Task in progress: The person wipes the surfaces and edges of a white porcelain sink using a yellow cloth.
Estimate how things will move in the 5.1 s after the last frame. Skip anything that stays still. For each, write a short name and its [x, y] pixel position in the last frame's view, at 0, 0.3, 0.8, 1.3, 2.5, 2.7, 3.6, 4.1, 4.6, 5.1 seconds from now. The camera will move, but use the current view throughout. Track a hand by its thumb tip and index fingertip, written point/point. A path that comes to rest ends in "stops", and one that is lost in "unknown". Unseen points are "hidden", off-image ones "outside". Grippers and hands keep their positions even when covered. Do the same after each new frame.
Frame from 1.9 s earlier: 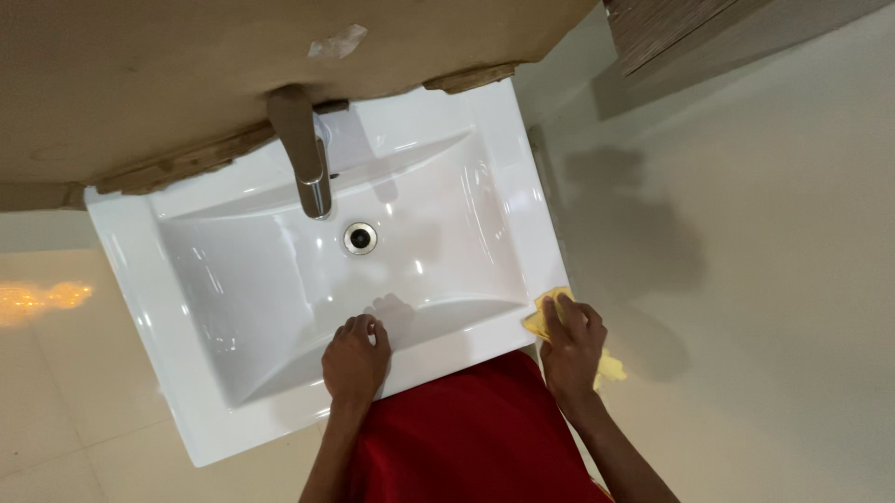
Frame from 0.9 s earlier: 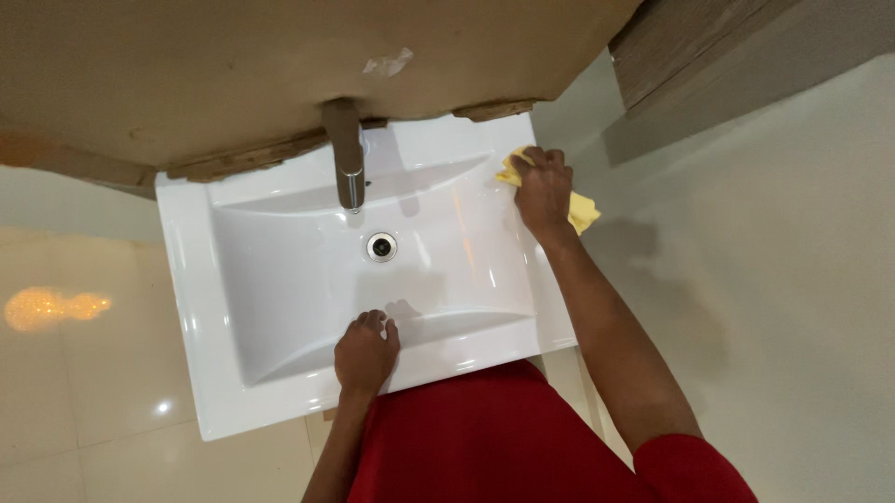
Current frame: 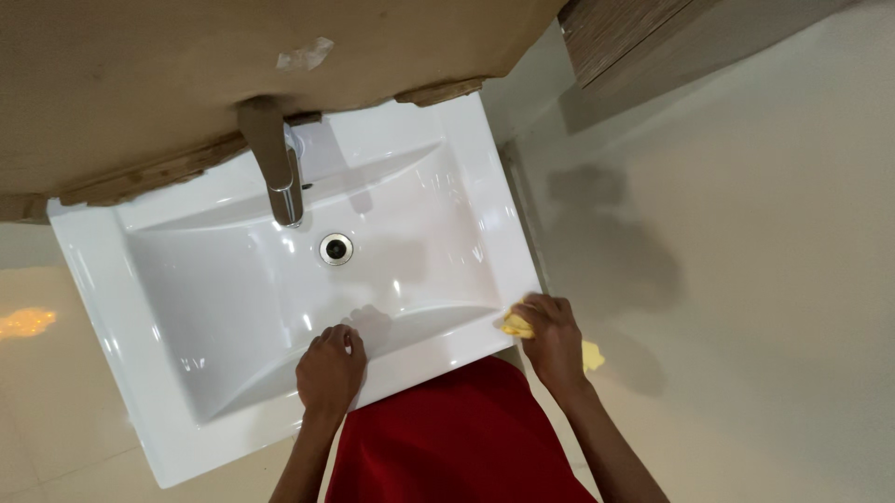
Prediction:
yellow cloth: [519, 324] [488, 243] [467, 158] [505, 288] [472, 182] [467, 161] [503, 180] [492, 240] [479, 243] [468, 169]
right hand: [526, 327]/[517, 308] [500, 249]/[486, 229] [470, 162]/[462, 147] [502, 295]/[505, 274] [482, 196]/[501, 147] [478, 179]/[493, 132] [495, 195]/[516, 187] [494, 257]/[497, 221] [491, 261]/[496, 226] [485, 189]/[481, 155]

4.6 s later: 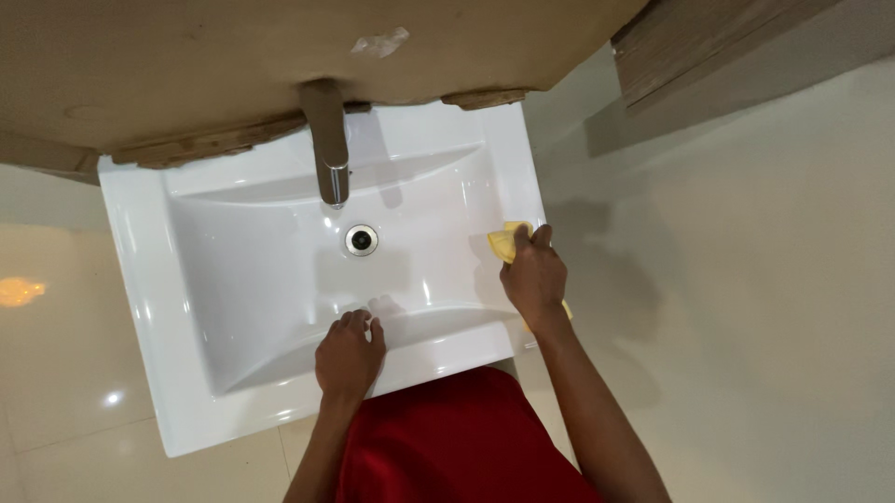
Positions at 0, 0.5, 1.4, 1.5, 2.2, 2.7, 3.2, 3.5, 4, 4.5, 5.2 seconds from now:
yellow cloth: [506, 243] [501, 171] [526, 321] [524, 320] [516, 231] [525, 255] [532, 316] [517, 289] [487, 184] [515, 228] [531, 291]
right hand: [516, 261]/[525, 228] [517, 192]/[515, 158] [531, 345]/[546, 300] [530, 342]/[546, 300] [522, 254]/[541, 214] [531, 276]/[542, 235] [534, 338]/[548, 299] [525, 307]/[539, 272] [501, 205]/[506, 163] [520, 250]/[529, 213] [538, 307]/[543, 274]

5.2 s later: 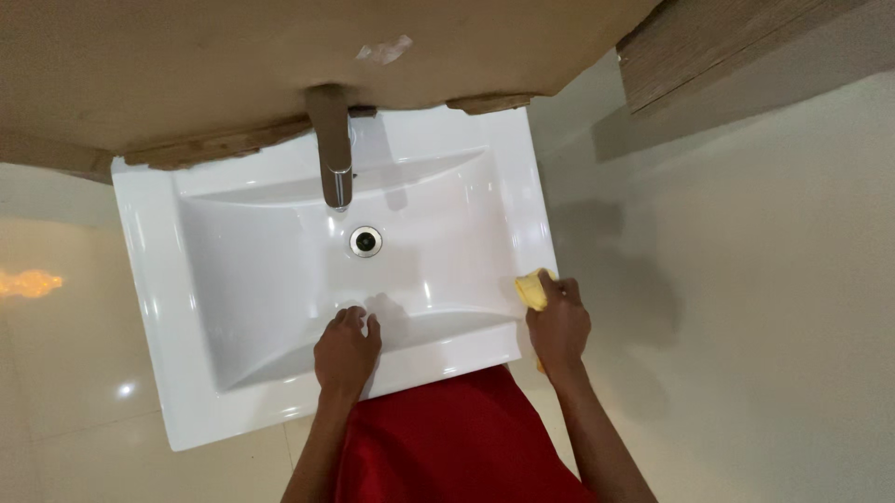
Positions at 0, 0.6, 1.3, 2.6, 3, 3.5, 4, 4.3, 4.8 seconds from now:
yellow cloth: [531, 291] [518, 152] [549, 226] [562, 311] [548, 223] [540, 163] [536, 162] [554, 232] [576, 333]
right hand: [538, 307]/[544, 274] [529, 168]/[532, 139] [535, 231]/[560, 240] [556, 313]/[563, 298] [547, 231]/[559, 219] [538, 176]/[555, 164] [534, 174]/[553, 157] [545, 236]/[567, 224] [555, 334]/[571, 327]

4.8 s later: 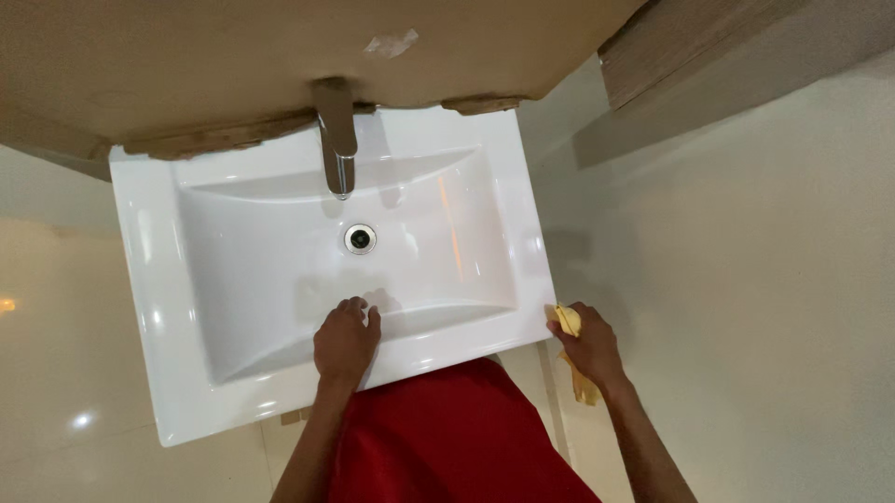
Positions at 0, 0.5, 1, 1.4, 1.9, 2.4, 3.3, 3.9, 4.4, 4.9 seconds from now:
yellow cloth: [568, 321] [567, 316] [560, 313] [524, 275] [498, 193] [514, 170] [529, 334] [557, 284] [580, 313] [577, 305]
right hand: [549, 323]/[563, 317] [554, 313]/[562, 310] [554, 313]/[562, 304] [531, 283]/[532, 252] [507, 200]/[507, 180] [501, 169]/[515, 161] [523, 333]/[533, 324] [548, 285]/[559, 278] [566, 305]/[574, 306] [565, 303]/[577, 294]

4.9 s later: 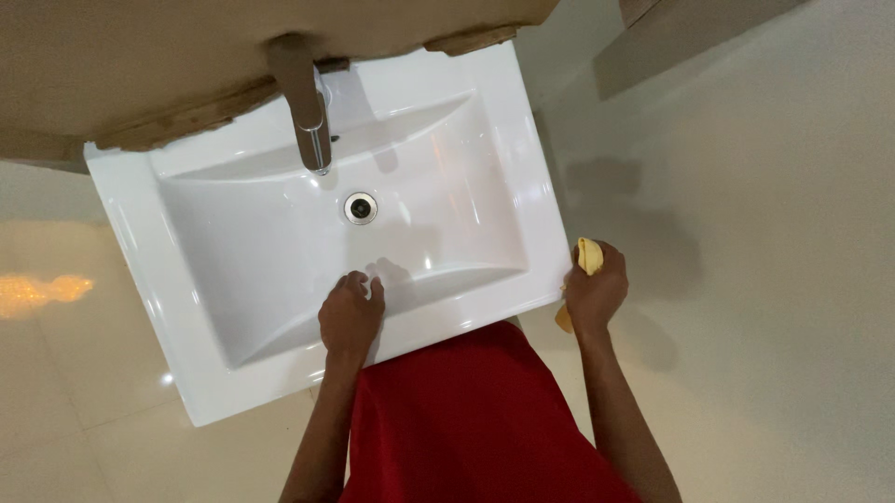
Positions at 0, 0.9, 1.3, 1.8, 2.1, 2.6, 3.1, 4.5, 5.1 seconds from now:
yellow cloth: [589, 257] [530, 289] [471, 325] [503, 307] [457, 351] [442, 308] [432, 344] [352, 336] [338, 341]
left hand: [376, 280]/[365, 283] [369, 283]/[358, 281] [370, 282]/[360, 280] [359, 281]/[353, 281] [353, 280]/[348, 281] [352, 280]/[350, 281] [363, 277]/[360, 278] [200, 350]/[202, 350] [200, 352]/[202, 353]
right hand: [576, 257]/[588, 246] [531, 299]/[544, 271] [483, 343]/[475, 301] [505, 312]/[506, 289] [478, 352]/[458, 332] [460, 314]/[436, 289] [451, 344]/[424, 327] [372, 329]/[340, 317] [352, 336]/[325, 327]

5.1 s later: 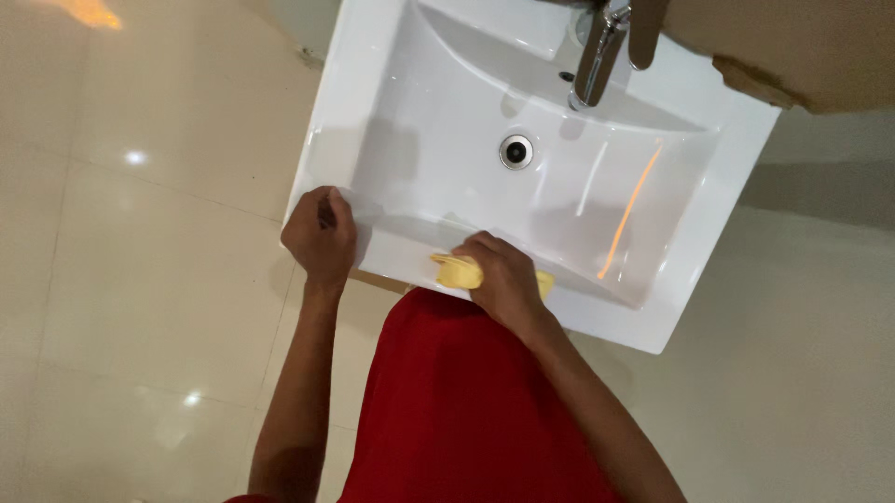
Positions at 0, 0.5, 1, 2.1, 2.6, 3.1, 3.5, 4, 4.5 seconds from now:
yellow cloth: [460, 272] [539, 299] [527, 333] [463, 242] [414, 256] [278, 247] [441, 260] [313, 250] [501, 272]
left hand: [333, 190]/[333, 191] [274, 163]/[274, 161] [323, 147]/[294, 117] [313, 174]/[293, 139] [314, 178]/[296, 143] [309, 180]/[291, 146] [306, 178]/[288, 147] [311, 173]/[294, 138] [313, 173]/[289, 139]
right hand: [474, 277]/[460, 253] [541, 310]/[544, 285] [520, 320]/[537, 314] [451, 251]/[475, 246] [399, 268]/[430, 256] [276, 262]/[284, 228] [427, 269]/[455, 260] [309, 252]/[326, 233] [487, 274]/[518, 266]

